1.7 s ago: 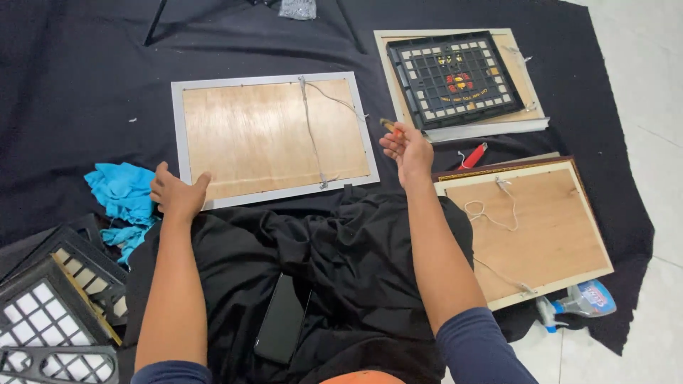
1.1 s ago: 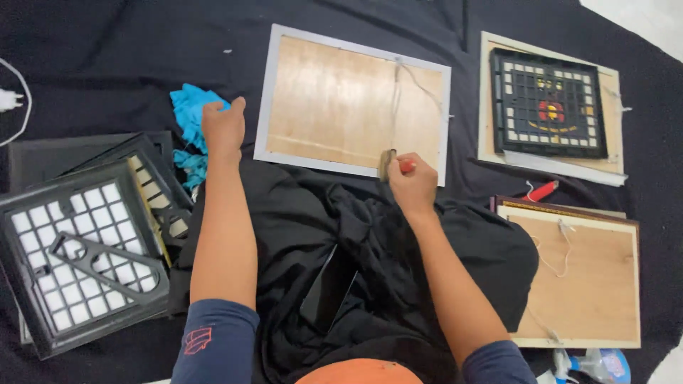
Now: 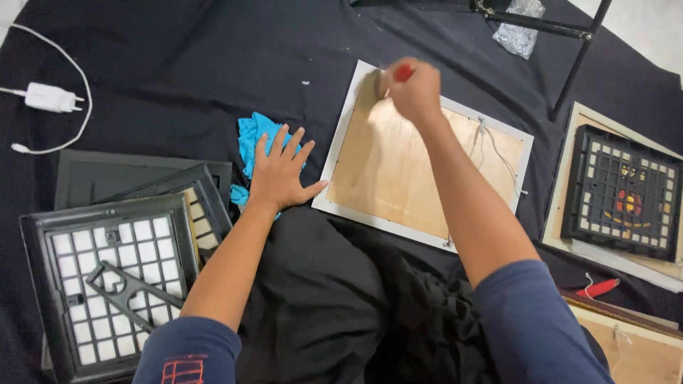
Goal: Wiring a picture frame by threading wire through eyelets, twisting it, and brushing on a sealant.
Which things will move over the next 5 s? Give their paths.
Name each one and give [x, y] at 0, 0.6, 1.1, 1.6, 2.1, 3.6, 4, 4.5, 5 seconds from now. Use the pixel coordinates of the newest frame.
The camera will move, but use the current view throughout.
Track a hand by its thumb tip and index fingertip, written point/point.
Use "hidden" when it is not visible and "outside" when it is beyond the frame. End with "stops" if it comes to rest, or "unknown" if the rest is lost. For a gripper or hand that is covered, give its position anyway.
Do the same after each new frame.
paintbrush with red-tipped wooden handle: [388, 80] [423, 94] [481, 99] [525, 98] [542, 140] [513, 247] [424, 262] [455, 271] [473, 277]
left hand: [325, 182]/[310, 140] [328, 188]/[309, 136] [320, 197]/[295, 129] [319, 196]/[292, 128] [317, 191]/[288, 125] [342, 196]/[302, 153] [339, 187]/[301, 156] [343, 203]/[318, 168] [384, 262]/[365, 224]
right hand: [392, 78]/[390, 76] [432, 85]/[429, 89] [484, 96]/[485, 97] [529, 94]/[529, 97] [554, 138]/[551, 137] [523, 245]/[517, 253] [428, 268]/[424, 259] [466, 275]/[462, 265] [489, 288]/[484, 276]

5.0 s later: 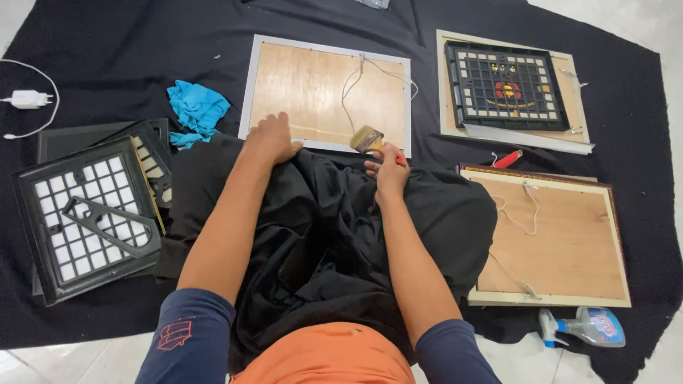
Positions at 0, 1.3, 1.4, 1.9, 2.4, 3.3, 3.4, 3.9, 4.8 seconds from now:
paintbrush with red-tipped wooden handle: [376, 145] [395, 137] [396, 130] [400, 106] [366, 112] [369, 122] [368, 121] [362, 123] [374, 103]
left hand: [300, 144]/[281, 123] [310, 170]/[295, 161] [310, 170]/[296, 160] [312, 158]/[305, 145] [352, 137]/[349, 137] [370, 130]/[361, 132] [369, 129]/[359, 130] [364, 132]/[356, 134] [373, 112]/[367, 110]
right hand: [387, 146]/[386, 144] [402, 137]/[401, 132] [402, 133]/[402, 128] [395, 99]/[398, 104] [356, 112]/[362, 118] [364, 158]/[365, 166] [372, 158]/[372, 166] [404, 167]/[407, 176] [386, 152]/[387, 157]

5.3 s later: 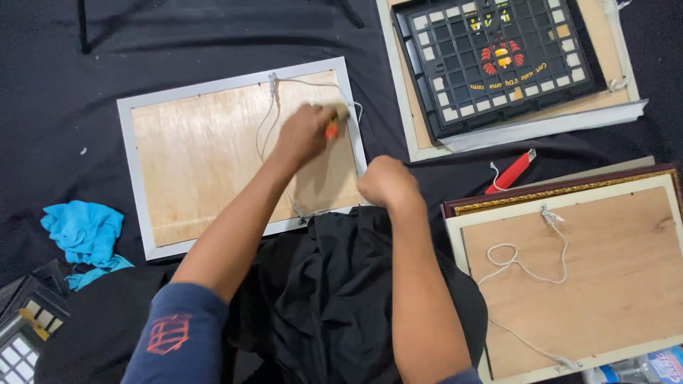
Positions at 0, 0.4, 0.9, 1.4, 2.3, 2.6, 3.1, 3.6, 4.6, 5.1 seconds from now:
paintbrush with red-tipped wooden handle: [335, 121] [336, 80] [358, 132] [350, 184] [331, 132] [326, 169] [323, 206] [330, 202] [313, 89] [294, 130]
left hand: [331, 128]/[334, 114] [333, 88]/[341, 73] [351, 146]/[356, 136] [352, 205]/[354, 199] [335, 158]/[326, 151] [332, 196]/[327, 187] [316, 276]/[317, 266] [183, 271]/[150, 205] [207, 260]/[169, 197] [205, 256]/[168, 198]
right hand: [370, 183]/[378, 184] [411, 133]/[404, 125] [410, 120]/[402, 116] [399, 125]/[392, 120] [365, 139]/[366, 114] [311, 183]/[316, 174] [315, 200]/[326, 202] [329, 194]/[336, 202] [312, 83]/[322, 90] [294, 130]/[301, 127]

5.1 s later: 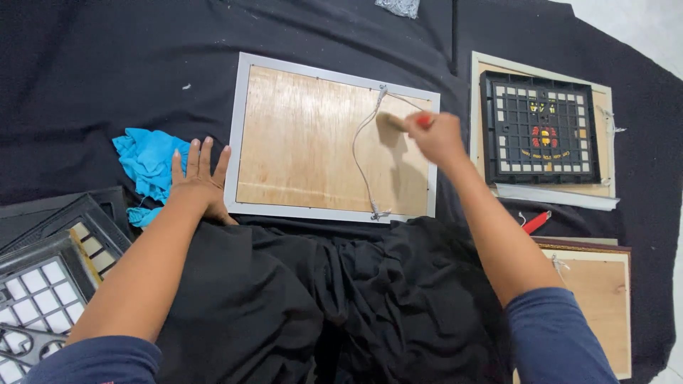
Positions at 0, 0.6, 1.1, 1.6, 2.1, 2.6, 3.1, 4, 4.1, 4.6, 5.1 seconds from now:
paintbrush with red-tipped wooden handle: [403, 124] [408, 105] [360, 177] [339, 176] [300, 169] [277, 110] [255, 67] [291, 188] [348, 177] [405, 201] [456, 182]
left hand: [229, 218]/[227, 146] [232, 221]/[227, 145] [208, 193]/[231, 142] [213, 196]/[230, 141] [243, 224]/[229, 148] [244, 227]/[230, 148] [248, 227]/[237, 148] [258, 194]/[219, 134] [245, 210]/[233, 139] [248, 207]/[236, 137] [235, 184]/[242, 135]
right hand: [407, 124]/[407, 124] [409, 102]/[413, 107] [360, 172]/[361, 169] [342, 168]/[340, 165] [307, 164]/[304, 159] [273, 105]/[276, 109] [258, 69]/[263, 65] [298, 181]/[300, 181] [352, 172]/[352, 175] [410, 201]/[410, 199] [458, 181]/[459, 180]

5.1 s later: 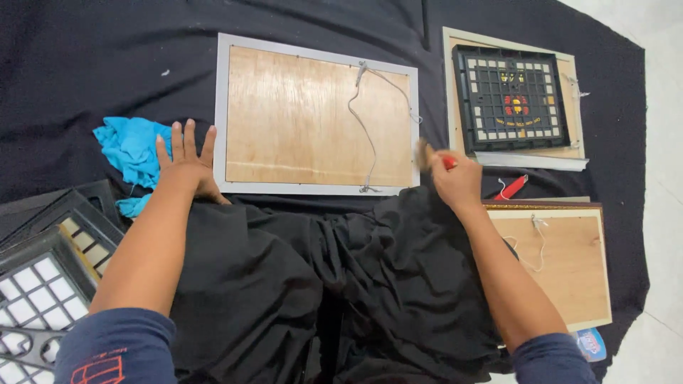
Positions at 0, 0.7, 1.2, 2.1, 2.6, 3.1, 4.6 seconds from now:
paintbrush with red-tipped wooden handle: [433, 159] [439, 85] [354, 89] [365, 162] [315, 182] [253, 176] [456, 154]
left hand: [213, 178]/[216, 126] [230, 204]/[218, 128] [234, 217]/[219, 137] [226, 200]/[219, 132] [212, 175]/[217, 132] [215, 182]/[202, 125] [251, 211]/[225, 138]
right hand: [435, 157]/[436, 156] [451, 77]/[451, 82] [357, 60]/[362, 65] [374, 156]/[372, 160] [324, 177]/[323, 178] [260, 167]/[261, 171] [463, 148]/[465, 158]

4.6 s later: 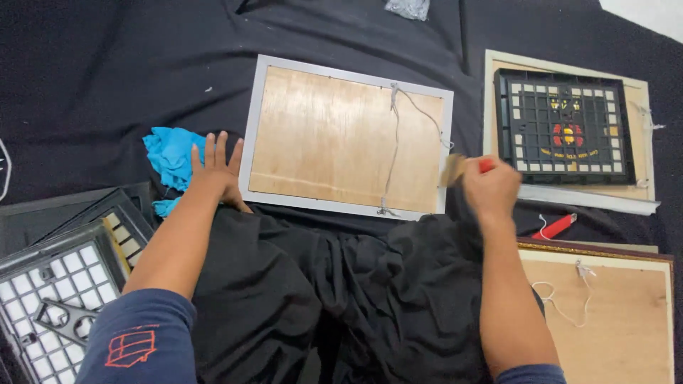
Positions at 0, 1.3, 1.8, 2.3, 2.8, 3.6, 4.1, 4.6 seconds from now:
paintbrush with red-tipped wooden handle: [465, 167] [302, 103] [296, 64] [453, 153] [471, 152] [465, 147] stops
white picture frame with plywood back and hanging wire: [348, 139] [348, 139] [348, 139] [348, 139] [348, 139] [336, 118] [339, 122] [354, 122]
left hand: [254, 209]/[235, 138] [251, 219]/[239, 142] [249, 217]/[237, 144] [252, 205]/[235, 131] [297, 179]/[253, 119] [275, 142]/[234, 137] [260, 131]/[224, 140] [248, 127]/[229, 148]
right hand: [472, 161]/[476, 173] [305, 106]/[301, 107] [300, 55]/[301, 60] [455, 170]/[446, 157] [467, 177]/[466, 158] [434, 171]/[435, 171] [435, 166]/[439, 168] [465, 162]/[469, 151]

